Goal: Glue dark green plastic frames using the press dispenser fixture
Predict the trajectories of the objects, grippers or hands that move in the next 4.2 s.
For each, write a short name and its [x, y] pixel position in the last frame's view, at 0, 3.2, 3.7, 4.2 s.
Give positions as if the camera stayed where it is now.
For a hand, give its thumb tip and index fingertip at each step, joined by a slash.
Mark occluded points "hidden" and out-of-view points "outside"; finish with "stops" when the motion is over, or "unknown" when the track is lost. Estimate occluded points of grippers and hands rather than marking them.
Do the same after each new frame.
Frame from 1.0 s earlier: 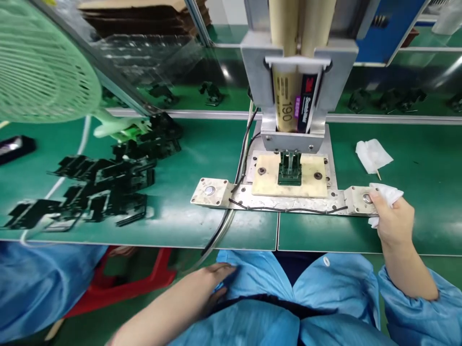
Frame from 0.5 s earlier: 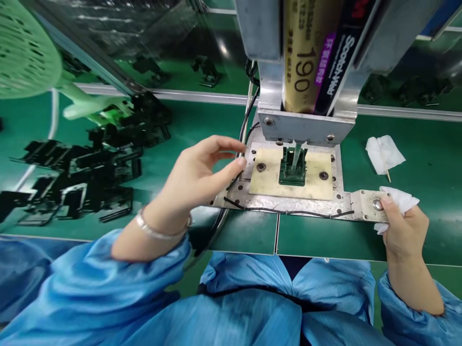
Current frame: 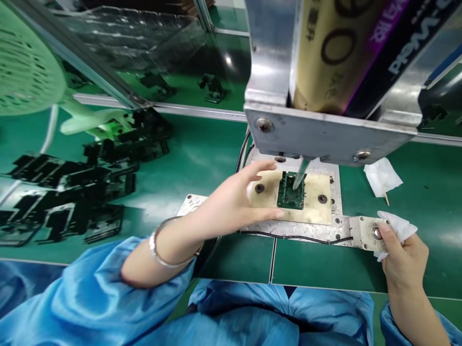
dark green plastic frame: hidden [215, 87] [221, 126] [256, 213]
crumpled white wiping tissue: [397, 230] hidden hidden [396, 251]
left hand: [280, 210]/[275, 167] [223, 84]/[215, 82] [229, 119]/[224, 123] [259, 204]/[258, 184]

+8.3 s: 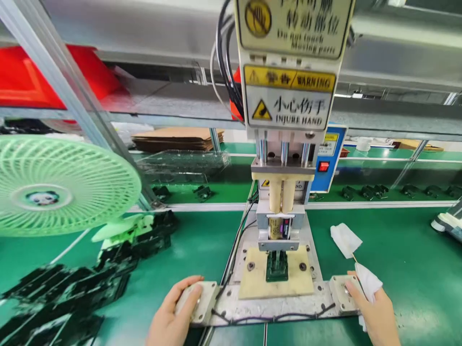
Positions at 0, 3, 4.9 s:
dark green plastic frame: [276, 265] outside hidden
left hand: [202, 283]/[200, 281] outside/[265, 332] [225, 196]/[223, 200]

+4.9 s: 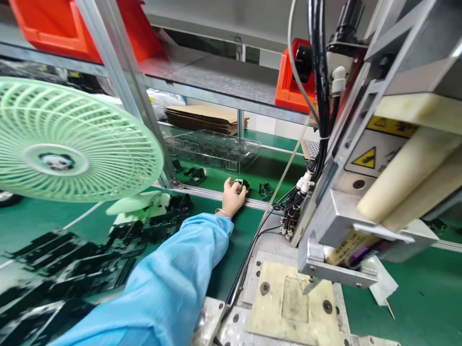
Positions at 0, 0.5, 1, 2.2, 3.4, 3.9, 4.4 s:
dark green plastic frame: [242, 186] [240, 224] [261, 317] [303, 289] stops
left hand: [244, 188]/[241, 192] [247, 232]/[236, 231] [270, 321]/[259, 278] [214, 301]/[216, 284] [211, 308]/[216, 292] [213, 304]/[216, 290] unknown

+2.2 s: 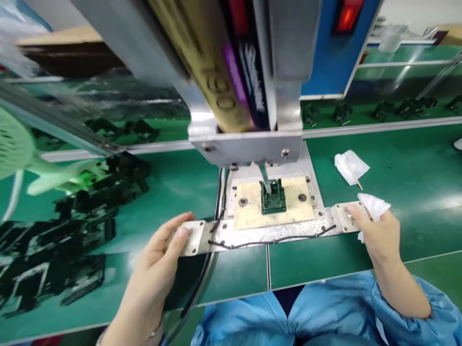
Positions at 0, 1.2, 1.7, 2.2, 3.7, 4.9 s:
dark green plastic frame: [273, 196] [273, 196] [273, 196] [273, 196] [273, 196] [276, 234]
crumpled white wiping tissue: [373, 209] [366, 204] [375, 206] [371, 209] [370, 209] [386, 215]
right hand: [348, 204]/[359, 198] [354, 205]/[368, 211] [354, 204]/[365, 202] [350, 206]/[358, 201] [349, 205]/[356, 200] [358, 214]/[365, 213]

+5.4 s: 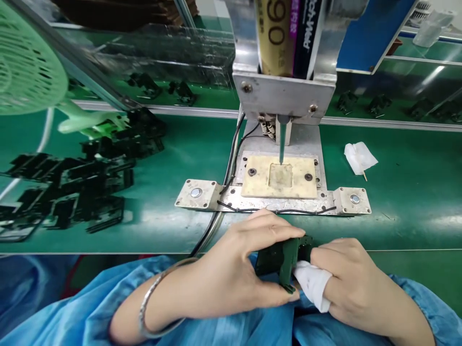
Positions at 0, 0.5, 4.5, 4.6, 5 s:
dark green plastic frame: hidden hidden hidden [213, 140] [227, 153]
crumpled white wiping tissue: [313, 284] [350, 271] [359, 230] stops
left hand: [296, 294]/[314, 236] [281, 304]/[273, 240] unknown
right hand: [311, 265]/[328, 294] [334, 264]/[335, 273] [349, 225]/[347, 235] [349, 223]/[353, 241] [347, 223]/[361, 247]

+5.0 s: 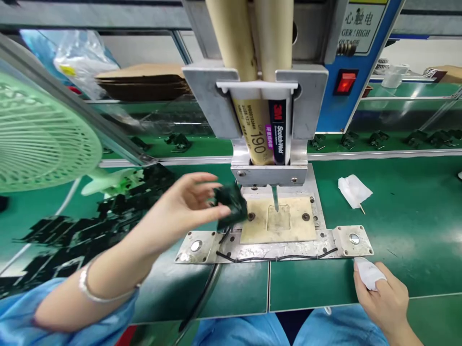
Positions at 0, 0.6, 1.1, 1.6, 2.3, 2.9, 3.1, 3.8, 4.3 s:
dark green plastic frame: [230, 206] [279, 211] [279, 214] stops
crumpled white wiping tissue: [370, 274] [369, 273] [371, 274] [385, 239] [380, 235] stops
left hand: [228, 209]/[216, 182] [284, 219]/[279, 193] [283, 225]/[272, 201] [215, 224]/[208, 211] [204, 234]/[203, 227] stops
right hand: [355, 267]/[376, 297] [356, 265]/[374, 295] [356, 264]/[373, 291] [363, 234]/[374, 231] [357, 229]/[367, 225] [358, 228]/[369, 226] [358, 229]/[368, 229] [357, 228]/[368, 226] [355, 230]/[364, 226]

